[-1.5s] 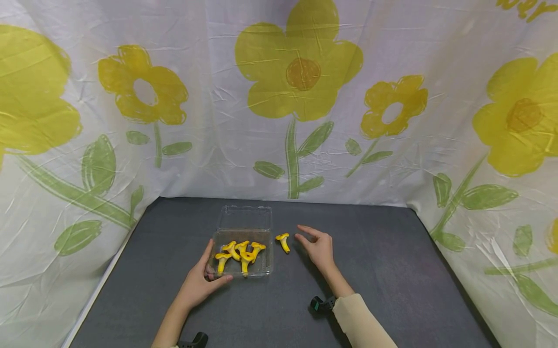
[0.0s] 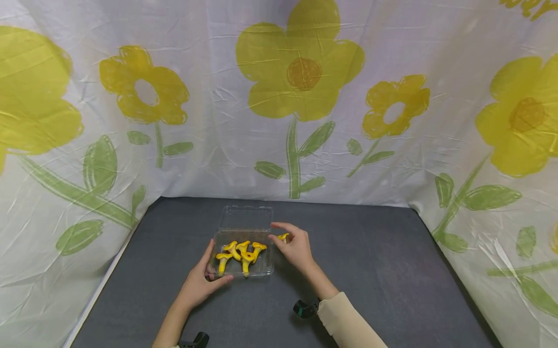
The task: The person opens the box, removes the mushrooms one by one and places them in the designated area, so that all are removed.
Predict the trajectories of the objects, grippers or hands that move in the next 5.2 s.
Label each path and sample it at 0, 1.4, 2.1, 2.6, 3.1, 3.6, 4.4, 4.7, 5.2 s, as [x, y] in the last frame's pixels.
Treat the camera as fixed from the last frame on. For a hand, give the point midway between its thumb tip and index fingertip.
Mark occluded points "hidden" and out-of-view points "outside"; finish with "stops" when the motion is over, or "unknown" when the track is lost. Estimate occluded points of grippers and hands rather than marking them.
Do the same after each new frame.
yellow chanterelle mushroom: [257, 249] [257, 249] [256, 251] [256, 250] [257, 248] [255, 244] [258, 236] [259, 233] [265, 232]
right hand: [264, 230] [253, 240] [251, 246] [252, 245] [253, 243] [251, 239] [255, 231] [258, 230] [264, 228]

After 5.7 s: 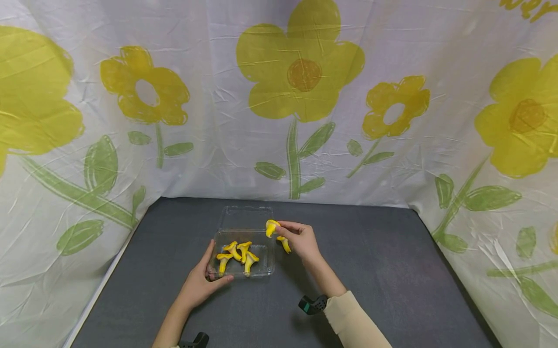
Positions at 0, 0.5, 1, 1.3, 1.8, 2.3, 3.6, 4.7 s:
yellow chanterelle mushroom: [271, 227] [276, 227] [289, 228] [294, 226] [304, 224] [302, 232] [295, 243] [295, 243]
right hand: [270, 225] [275, 226] [288, 225] [294, 224] [303, 222] [301, 229] [293, 239] [299, 236]

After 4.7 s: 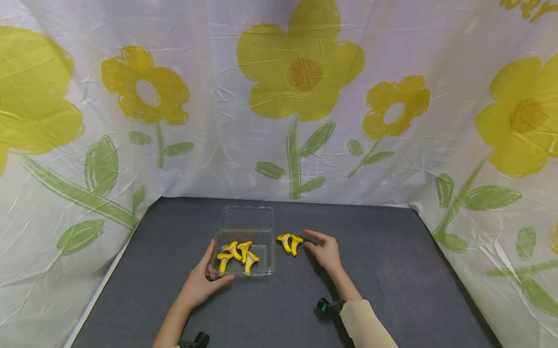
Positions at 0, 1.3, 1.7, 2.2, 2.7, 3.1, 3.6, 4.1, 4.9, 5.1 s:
right hand: [299, 236] [273, 235] [263, 239] [254, 248] [251, 253] stops

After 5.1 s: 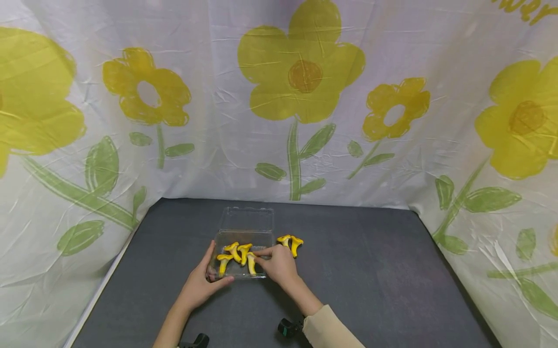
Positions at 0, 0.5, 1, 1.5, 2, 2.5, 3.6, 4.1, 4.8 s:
yellow mushroom with pale underside: [251, 262] [253, 261] [254, 256] [254, 245] [257, 243] [266, 241] [285, 235] [292, 234] [301, 233]
right hand: [249, 254] [250, 253] [252, 249] [252, 239] [255, 236] [265, 234] [284, 228] [290, 228] [300, 226]

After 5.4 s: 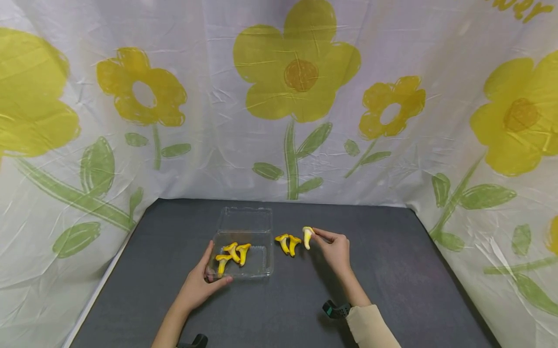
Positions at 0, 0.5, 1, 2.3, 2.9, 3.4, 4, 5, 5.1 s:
yellow mushroom with pale underside: [307, 237] [307, 245] stops
right hand: [306, 231] [304, 240] [305, 243] [306, 244] [305, 244] [306, 242] [304, 236] [268, 234] [264, 234]

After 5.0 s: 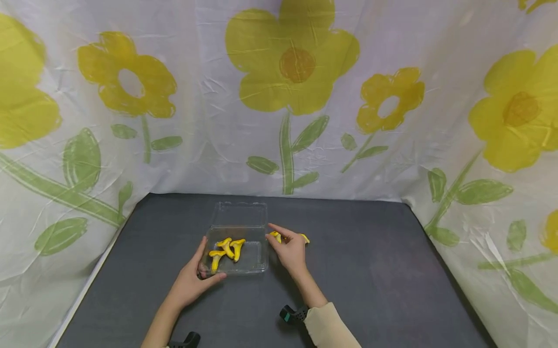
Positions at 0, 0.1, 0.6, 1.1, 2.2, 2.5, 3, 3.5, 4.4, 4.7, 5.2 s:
yellow chanterelle mushroom: [237, 247] [237, 247] [237, 247] [237, 247] [237, 247] [237, 249] [237, 249] [237, 247] [246, 241] [255, 237] [271, 235]
right hand: [262, 229] [259, 229] [245, 228] [241, 230] [237, 241] [237, 241] [236, 240] [237, 239] [248, 235] [256, 233] [271, 232]

